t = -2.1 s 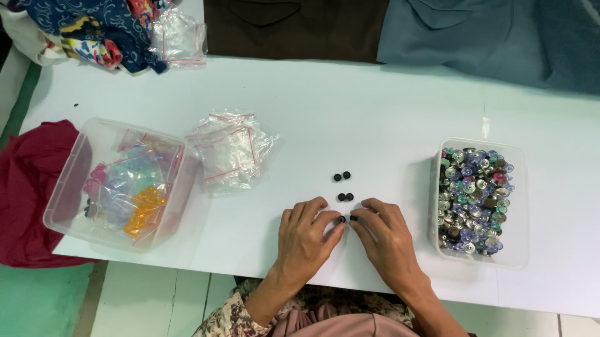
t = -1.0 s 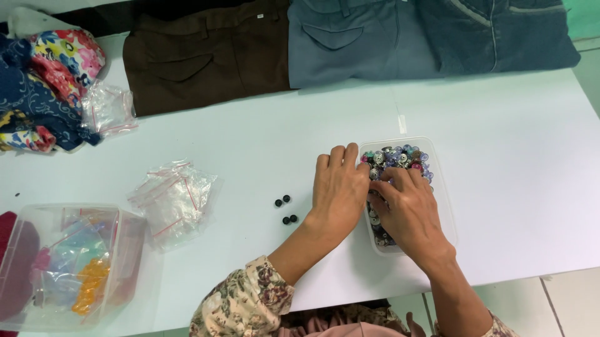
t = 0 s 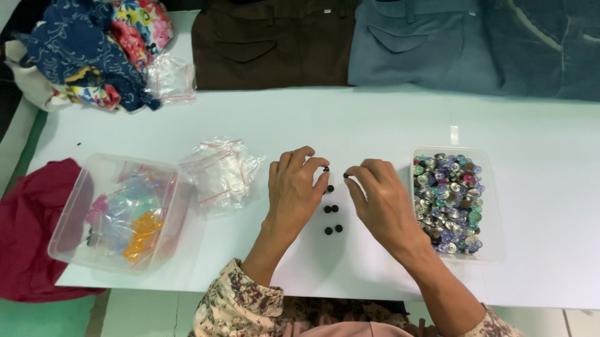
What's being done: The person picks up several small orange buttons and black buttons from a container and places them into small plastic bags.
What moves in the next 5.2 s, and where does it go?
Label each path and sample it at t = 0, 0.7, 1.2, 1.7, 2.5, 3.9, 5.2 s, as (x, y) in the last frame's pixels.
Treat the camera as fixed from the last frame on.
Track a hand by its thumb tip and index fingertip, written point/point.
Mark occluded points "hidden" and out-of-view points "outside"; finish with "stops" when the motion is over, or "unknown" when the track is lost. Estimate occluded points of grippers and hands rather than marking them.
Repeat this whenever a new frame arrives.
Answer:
small clear zip bag: hidden hidden hidden hidden hidden (216, 184) (242, 209)
black button: (346, 175) (324, 168) stops
black button: hidden hidden hidden hidden (340, 241) (277, 302) (277, 302)
black button: hidden hidden hidden hidden (378, 223) (283, 299) (283, 299)
left hand: (326, 173)/(323, 165) (320, 177)/(318, 166) (413, 185)/(411, 178) (410, 192)/(415, 165) (343, 244)/(339, 234) (213, 201)/(211, 198) (241, 213)/(234, 206)
right hand: (346, 180)/(348, 174) (330, 176)/(328, 166) (438, 161)/(437, 155) (427, 168)/(425, 160) (387, 226)/(385, 214) (243, 190)/(238, 180) (256, 207)/(253, 203)

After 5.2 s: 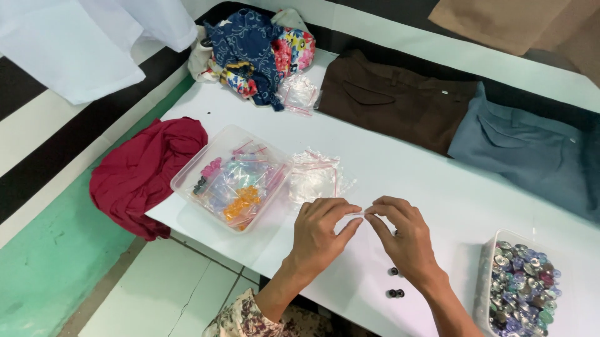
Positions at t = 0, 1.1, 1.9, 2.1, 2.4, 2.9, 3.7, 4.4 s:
small clear zip bag: (361, 215) (404, 225) (397, 235) (393, 224) (393, 226) (392, 229) stops
pair of black buttons: (407, 241) (407, 241) (407, 241) (407, 241) (407, 241) (407, 241) (407, 241) (420, 237)
black button: (404, 222) (404, 222) (404, 222) (404, 222) (404, 222) (413, 232) hidden hidden
black button: (408, 217) (408, 217) (408, 217) (408, 217) (410, 233) (416, 234) hidden hidden
left hand: (359, 218)/(357, 209) (402, 217)/(390, 230) (403, 253)/(414, 224) (400, 246)/(405, 214) (399, 248)/(404, 216) (400, 249)/(402, 215) (399, 251)/(401, 218) (399, 253)/(401, 221)
right hand: (370, 218)/(367, 215) (405, 241)/(409, 232) (404, 248)/(404, 249) (426, 240)/(423, 231) (410, 240)/(411, 227) (412, 236)/(414, 227) (413, 246)/(412, 233) (419, 241)/(419, 230)

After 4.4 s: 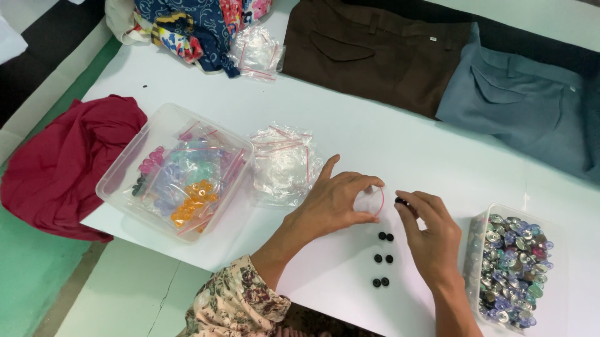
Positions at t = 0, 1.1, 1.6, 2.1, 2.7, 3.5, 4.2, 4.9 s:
small clear zip bag: (369, 201) (368, 202) (373, 208) (374, 206) (377, 211) (381, 206) (381, 207) (379, 186)
pair of black buttons: (385, 237) (384, 232) (390, 210) hidden hidden hidden hidden hidden
black button: (378, 258) (378, 258) (378, 258) (378, 258) (397, 235) hidden hidden hidden
black button: (389, 258) (389, 258) (389, 258) (389, 258) (405, 237) hidden hidden hidden
black button: (376, 283) (376, 283) (376, 283) (376, 283) (376, 283) (376, 283) (400, 219) hidden
black button: (385, 282) (385, 282) (385, 282) (385, 282) (385, 282) (391, 275) (406, 221) hidden
left hand: (378, 222)/(380, 187) (375, 223)/(380, 190) (382, 230)/(386, 198) (379, 227)/(384, 195) (383, 235)/(390, 200) (385, 230)/(393, 195) (388, 232)/(395, 199) (394, 207)/(376, 168)
right hand: (400, 207)/(400, 195) (386, 236)/(376, 229) (392, 218)/(391, 205) (392, 259)/(387, 242) (399, 245)/(397, 230) (391, 284)/(387, 262) (404, 226)/(402, 212) (361, 222)/(374, 205)

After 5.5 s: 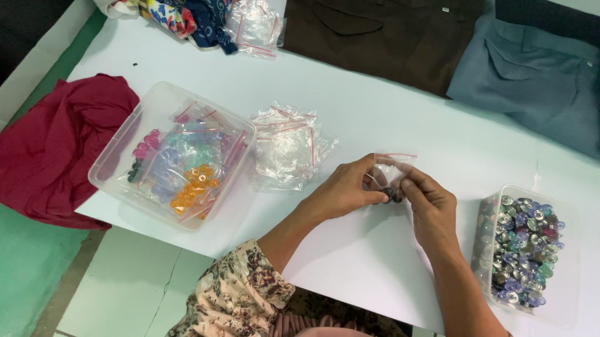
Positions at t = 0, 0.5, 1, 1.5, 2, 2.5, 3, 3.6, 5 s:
small clear zip bag: (392, 176) (403, 177) (412, 177) (410, 178) (413, 172) (411, 174) (411, 168) (416, 172) (417, 164)
left hand: (387, 202)/(390, 171) (382, 194)/(400, 160) (392, 193)/(389, 178) (393, 203)/(386, 186) (392, 191)/(390, 185) (394, 181)/(394, 181) (396, 183)/(397, 181) (401, 186)/(400, 179) (405, 173)/(401, 177)
right hand: (402, 183)/(399, 165) (398, 188)/(403, 171) (406, 181)/(400, 184) (405, 183)/(404, 177) (402, 186)/(418, 159) (404, 186)/(421, 155) (410, 183)/(425, 156) (414, 184)/(433, 153) (410, 181)/(405, 189)

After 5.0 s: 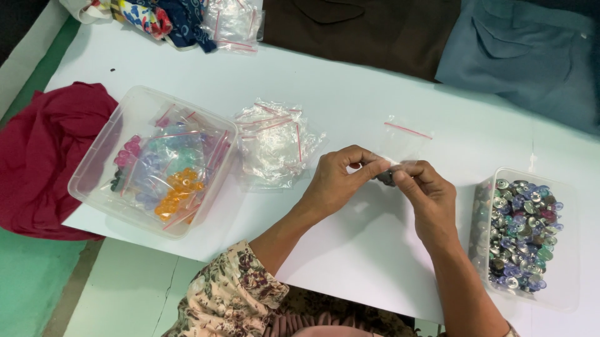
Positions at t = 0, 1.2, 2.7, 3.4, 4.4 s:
small clear zip bag: (401, 153) (401, 166) (391, 168) (393, 175) (390, 179)
left hand: (389, 163)/(386, 167) (392, 183)/(386, 182) (385, 172)/(381, 169) (393, 181)/(386, 179) (389, 172)/(387, 171)
right hand: (396, 171)/(391, 179) (399, 172)/(400, 167) (377, 177)/(377, 175) (409, 171)/(406, 166) (406, 173)/(403, 173)

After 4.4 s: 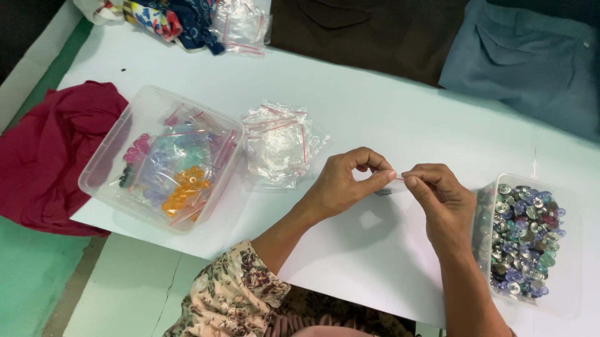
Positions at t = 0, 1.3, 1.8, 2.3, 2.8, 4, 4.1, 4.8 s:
small clear zip bag: (393, 183) (124, 128) (119, 123) (119, 123) hidden hidden hidden hidden
left hand: (392, 176)/(390, 174) (152, 152)/(149, 148) (191, 150)/(186, 139) (373, 240)/(381, 219) (434, 242)/(451, 206) (448, 223)/(463, 211) (462, 222)/(470, 205) (450, 247)/(476, 247)
right hand: (409, 177)/(406, 177) (164, 136)/(155, 135) (219, 160)/(211, 149) (429, 247)/(424, 225) (467, 268)/(490, 230) (498, 264)/(489, 217) (494, 248)/(487, 208) (490, 282)/(490, 245)

